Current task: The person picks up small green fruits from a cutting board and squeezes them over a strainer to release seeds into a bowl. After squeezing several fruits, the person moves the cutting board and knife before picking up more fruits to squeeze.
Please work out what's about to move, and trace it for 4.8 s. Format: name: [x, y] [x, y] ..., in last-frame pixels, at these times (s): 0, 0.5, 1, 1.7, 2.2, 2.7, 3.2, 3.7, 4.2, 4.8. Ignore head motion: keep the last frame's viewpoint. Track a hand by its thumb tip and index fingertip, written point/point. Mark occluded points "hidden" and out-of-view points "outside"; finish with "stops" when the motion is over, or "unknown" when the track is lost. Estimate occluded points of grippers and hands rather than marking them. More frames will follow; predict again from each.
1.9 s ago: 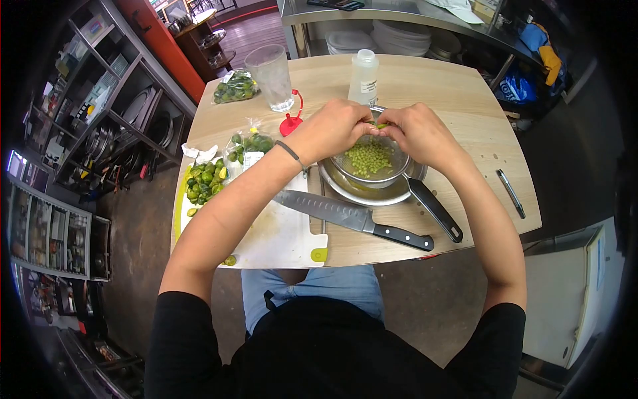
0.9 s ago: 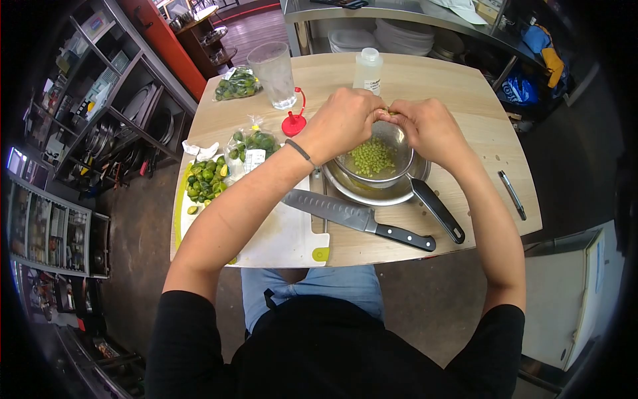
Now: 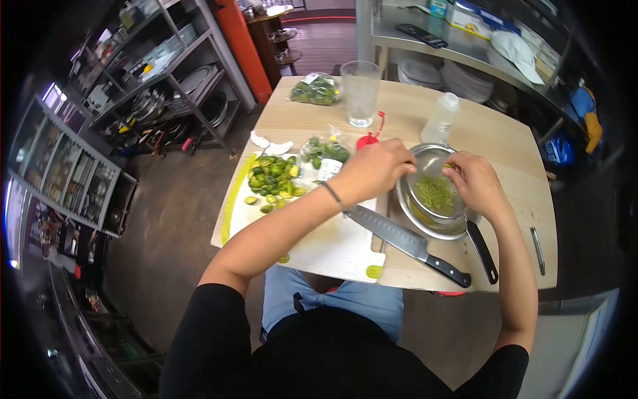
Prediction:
small green citrus fruit: [413, 163] [257, 168] hidden hidden hidden hidden hidden hidden hidden hidden
small green citrus fruit: [449, 166] [291, 165] hidden hidden hidden hidden hidden hidden hidden hidden
small green citrus fruit: hidden [283, 233] [283, 233] [293, 217] [448, 171] [448, 168] [441, 173] [446, 155] [302, 161] hidden
small green citrus fruit: hidden [256, 242] [256, 242] [260, 218] [253, 214] stops
left hand: [409, 166]/[408, 158] [257, 171]/[256, 164] [245, 185]/[243, 178] [261, 230]/[262, 215] [257, 220]/[251, 203] stops
right hand: [445, 168]/[449, 164] [292, 169]/[297, 163] [285, 221]/[285, 213] [300, 221]/[296, 208] [449, 172]/[447, 165] [453, 169]/[449, 162] [449, 164]/[449, 161] [448, 154]/[449, 152] [310, 161]/[313, 154] [329, 144]/[329, 141]

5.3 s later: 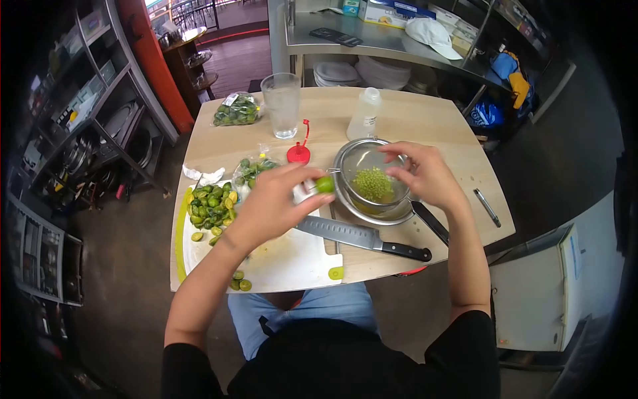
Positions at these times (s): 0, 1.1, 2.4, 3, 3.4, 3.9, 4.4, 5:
small green citrus fruit: [325, 185] [384, 169] [389, 160] [391, 162] [392, 163] [394, 165] [381, 162] [340, 169]
left hand: [327, 197]/[323, 174] [378, 174]/[373, 169] [367, 159]/[375, 155] [374, 154]/[375, 150] [373, 156]/[375, 154] [375, 164]/[378, 159] [367, 160]/[371, 153] [329, 172]/[328, 165]
right hand: [391, 170]/[383, 150] [395, 172]/[389, 165] [398, 161]/[397, 161] [395, 154]/[397, 152] [401, 162]/[398, 160] [402, 164]/[401, 162] [396, 166]/[397, 158] [389, 172]/[389, 165]

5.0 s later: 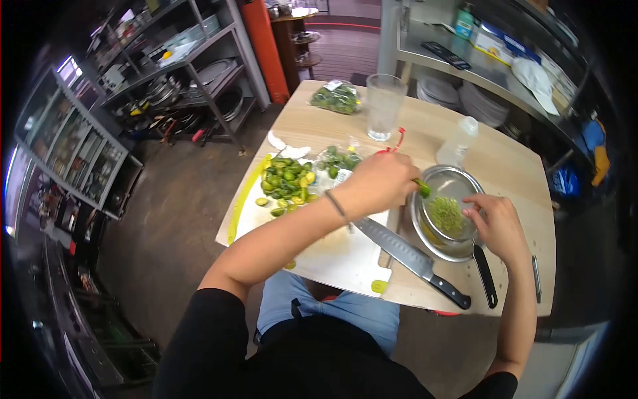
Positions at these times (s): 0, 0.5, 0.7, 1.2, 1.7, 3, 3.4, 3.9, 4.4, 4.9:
small green citrus fruit: [423, 189] [272, 174] hidden hidden hidden hidden hidden hidden hidden hidden
small cut green citrus fruit: hidden [273, 249] [273, 249] [276, 233] [278, 223] [462, 171] [459, 190] [457, 197] [458, 192] [464, 190]
small cut green citrus fruit: [290, 265] [290, 265] [290, 265] [305, 240] [332, 233] [465, 177] [464, 203] [464, 200] [472, 196] [470, 193]
left hand: [412, 187]/[413, 180] [271, 177]/[267, 170] [265, 204]/[261, 193] [280, 239]/[278, 228] [280, 227]/[280, 219] [458, 178]/[468, 161] [458, 193]/[461, 183] [448, 200]/[447, 196] [448, 190]/[450, 187] [454, 186]/[460, 184]
right hand: [467, 209]/[468, 202] [326, 242]/[330, 231] [294, 267]/[301, 248] [303, 247]/[306, 236] [337, 251]/[330, 241] [465, 179]/[462, 167] [466, 205]/[467, 199] [468, 202]/[468, 199] [470, 199]/[472, 191] [472, 197]/[473, 191]

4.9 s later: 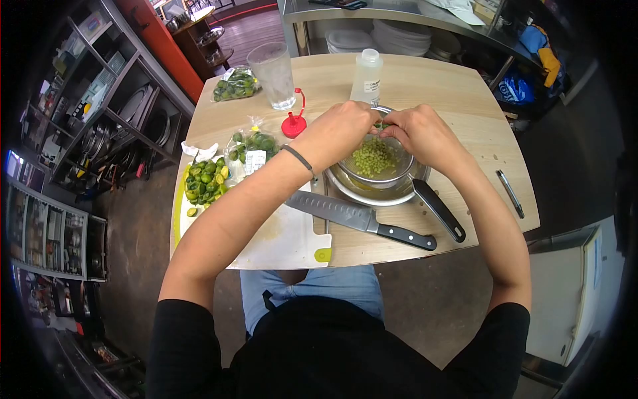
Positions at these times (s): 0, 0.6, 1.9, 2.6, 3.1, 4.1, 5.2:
small cut green citrus fruit: [385, 126] hidden [323, 125] hidden hidden hidden hidden
small cut green citrus fruit: [221, 242] [221, 242] [221, 242] [221, 242] [246, 228] [265, 203] [390, 151]
small cut yellow-green citrus fruit: [224, 255] [224, 255] [224, 255] [224, 255] [224, 255] [222, 207] [371, 153]
left hand: [363, 125]/[371, 120] [359, 123]/[368, 118] [196, 162]/[193, 150] [180, 201]/[179, 195] [219, 260]/[212, 245] [220, 213]/[218, 196] [370, 151]/[364, 147]
right hand: [388, 129]/[387, 123] [392, 119]/[392, 118] [319, 132]/[320, 118] [227, 226]/[217, 217] [249, 231]/[243, 220] [274, 205]/[265, 197] [394, 155]/[396, 147]

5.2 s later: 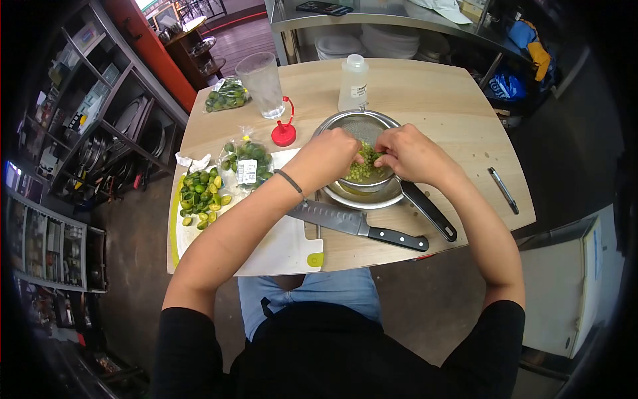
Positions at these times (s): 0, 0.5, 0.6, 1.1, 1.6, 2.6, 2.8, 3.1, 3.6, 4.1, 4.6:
small cut green citrus fruit: [377, 155] [373, 150] [374, 147] [377, 150] [370, 149] [373, 135] [373, 130] [374, 139] [344, 145] [193, 192] hidden
small cut yellow-green citrus fruit: [359, 158] [364, 152] [365, 148] [362, 137] [364, 144] [366, 134] [360, 129] [363, 118] [308, 161] [179, 195] hidden
left hand: [357, 156]/[351, 152] [357, 148]/[360, 145] [356, 145]/[357, 143] [354, 143]/[351, 132] [355, 142]/[352, 141] [351, 133]/[355, 132] [352, 124]/[352, 121] [358, 122]/[356, 115] [305, 168]/[300, 159] [177, 194]/[173, 187] [183, 195]/[178, 184]
right hand: [380, 158]/[383, 150] [380, 153]/[378, 150] [380, 151]/[378, 147] [379, 156]/[382, 143] [375, 149]/[377, 147] [376, 137]/[378, 136] [371, 131]/[376, 128] [374, 139]/[377, 134] [342, 149]/[344, 143] [193, 196]/[196, 183] [231, 220]/[227, 204]

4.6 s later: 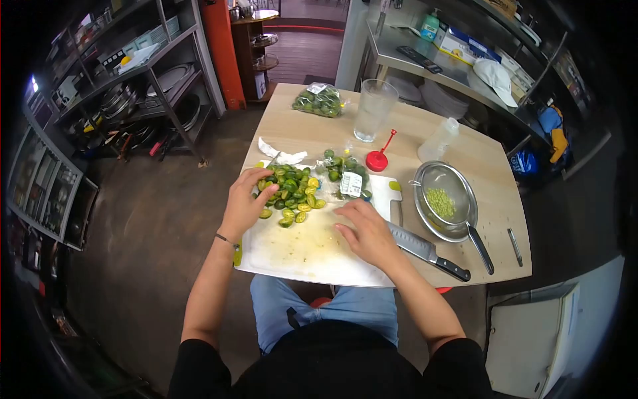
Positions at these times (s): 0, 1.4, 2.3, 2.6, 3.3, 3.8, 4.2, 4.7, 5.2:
red plastic bucket: [444, 289] [428, 287] hidden hidden [367, 278] [386, 278] [400, 290] hidden hidden
left hand: [276, 184]/[270, 170] [186, 207]/[179, 201] [190, 206]/[188, 205] [191, 203]/[184, 200] [190, 203]/[186, 201] [194, 204]/[191, 202] [193, 207]/[185, 202] [272, 175]/[265, 155] [273, 154]/[271, 151]
right hand: [336, 226]/[337, 210] [434, 283]/[439, 292] [408, 250]/[415, 244] [395, 246]/[399, 240] [376, 267]/[377, 263] [384, 279]/[388, 267] [423, 294]/[427, 288] [333, 257]/[344, 209] [274, 210]/[283, 159]

